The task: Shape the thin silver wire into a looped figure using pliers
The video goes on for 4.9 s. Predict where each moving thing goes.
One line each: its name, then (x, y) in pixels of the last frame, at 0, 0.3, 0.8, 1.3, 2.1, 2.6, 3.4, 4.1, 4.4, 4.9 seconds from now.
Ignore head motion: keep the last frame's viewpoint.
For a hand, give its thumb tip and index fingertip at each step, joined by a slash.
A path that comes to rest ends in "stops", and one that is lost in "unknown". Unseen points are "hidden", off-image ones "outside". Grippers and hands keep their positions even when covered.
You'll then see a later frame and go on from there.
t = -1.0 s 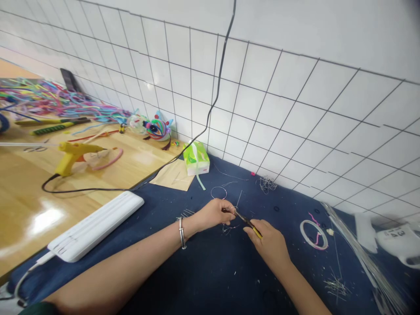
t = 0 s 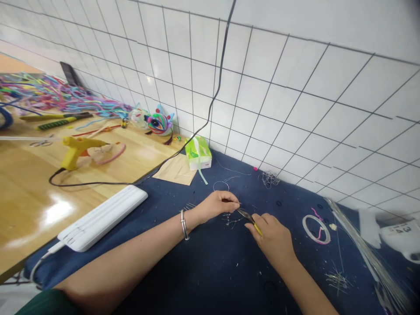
left hand: (239, 206)/(239, 206) (238, 204)/(238, 206) (236, 199)/(234, 199) (237, 201)/(234, 201) (238, 202)/(235, 203) (237, 199)/(235, 203) (237, 198)/(235, 201) (236, 198)/(235, 201) (237, 198)/(235, 201) (238, 201)/(238, 204)

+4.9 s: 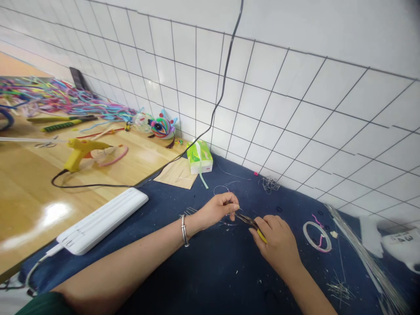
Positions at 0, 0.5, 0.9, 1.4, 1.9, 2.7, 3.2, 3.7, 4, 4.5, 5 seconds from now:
looped silver wire figure: (230, 220) (229, 220) (228, 221) (228, 221) (228, 221) (226, 224) (225, 225) (226, 227) (225, 223) (226, 226) (226, 228)

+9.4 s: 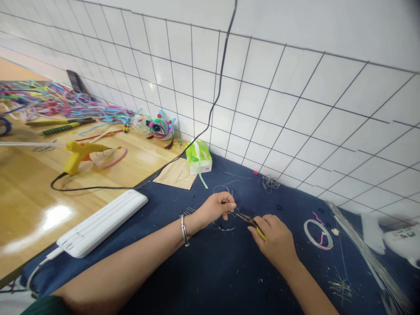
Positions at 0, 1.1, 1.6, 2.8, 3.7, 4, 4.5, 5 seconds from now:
left hand: (236, 205)/(234, 207) (228, 198)/(228, 200) (231, 196)/(230, 196) (236, 212)/(234, 212) (236, 211)/(235, 210) (236, 214)/(236, 215) (237, 215)/(238, 218) (232, 202)/(234, 205)
right hand: (254, 228)/(255, 222) (251, 227)/(253, 220) (252, 224)/(256, 213) (251, 235)/(250, 225) (247, 235)/(248, 225) (247, 235)/(247, 227) (247, 234)/(246, 231) (246, 229)/(250, 222)

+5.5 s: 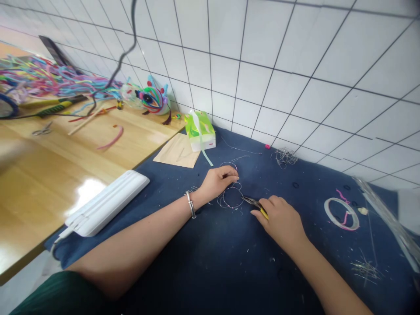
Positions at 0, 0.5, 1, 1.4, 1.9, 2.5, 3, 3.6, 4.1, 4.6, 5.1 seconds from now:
yellow-handled pliers: (259, 206) (258, 204) (257, 204) (259, 203) (260, 202) (260, 204) (261, 203) (262, 200) (269, 194) stops
looped silver wire figure: (232, 197) (231, 202) (232, 204) (232, 202) (234, 201) (233, 203) (234, 201) (233, 200) (234, 203) (241, 219) (242, 217)
left hand: (237, 178)/(237, 179) (234, 176)/(235, 178) (234, 178)/(234, 180) (235, 179)/(237, 181) (237, 182)/(238, 185) (239, 183)/(242, 187) (238, 177)/(240, 177) (237, 178)/(238, 184) (239, 179)/(239, 186) (249, 193)/(249, 199) (249, 197)/(248, 204)
right hand: (256, 211)/(262, 207) (256, 212)/(262, 203) (255, 211)/(261, 203) (259, 210)/(263, 201) (260, 210)/(264, 201) (259, 210)/(264, 202) (260, 210)/(265, 201) (261, 208)/(266, 199) (263, 204)/(271, 189) (254, 210)/(250, 211) (257, 210)/(254, 213)

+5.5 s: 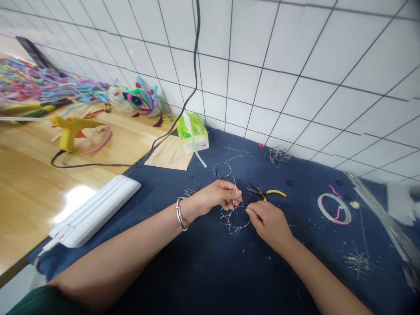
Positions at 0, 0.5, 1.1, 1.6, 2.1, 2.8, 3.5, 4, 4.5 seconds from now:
looped silver wire figure: (236, 218) (236, 215) (237, 217) (237, 218) (238, 218) (240, 218) (242, 218) (245, 219) (246, 219)
left hand: (242, 192)/(242, 199) (241, 192)/(243, 198) (243, 192)/(246, 200) (244, 192)/(247, 201) (245, 192)/(248, 197) (247, 195)/(250, 202) (249, 195)/(252, 200) (249, 198)/(251, 199) (250, 199)/(252, 201)
right hand: (252, 210)/(249, 213) (252, 209)/(248, 212) (253, 210)/(251, 215) (254, 211)/(254, 218) (254, 213)/(255, 220) (257, 211)/(257, 219) (258, 211)/(259, 220) (261, 211)/(263, 221) (261, 213)/(263, 222)

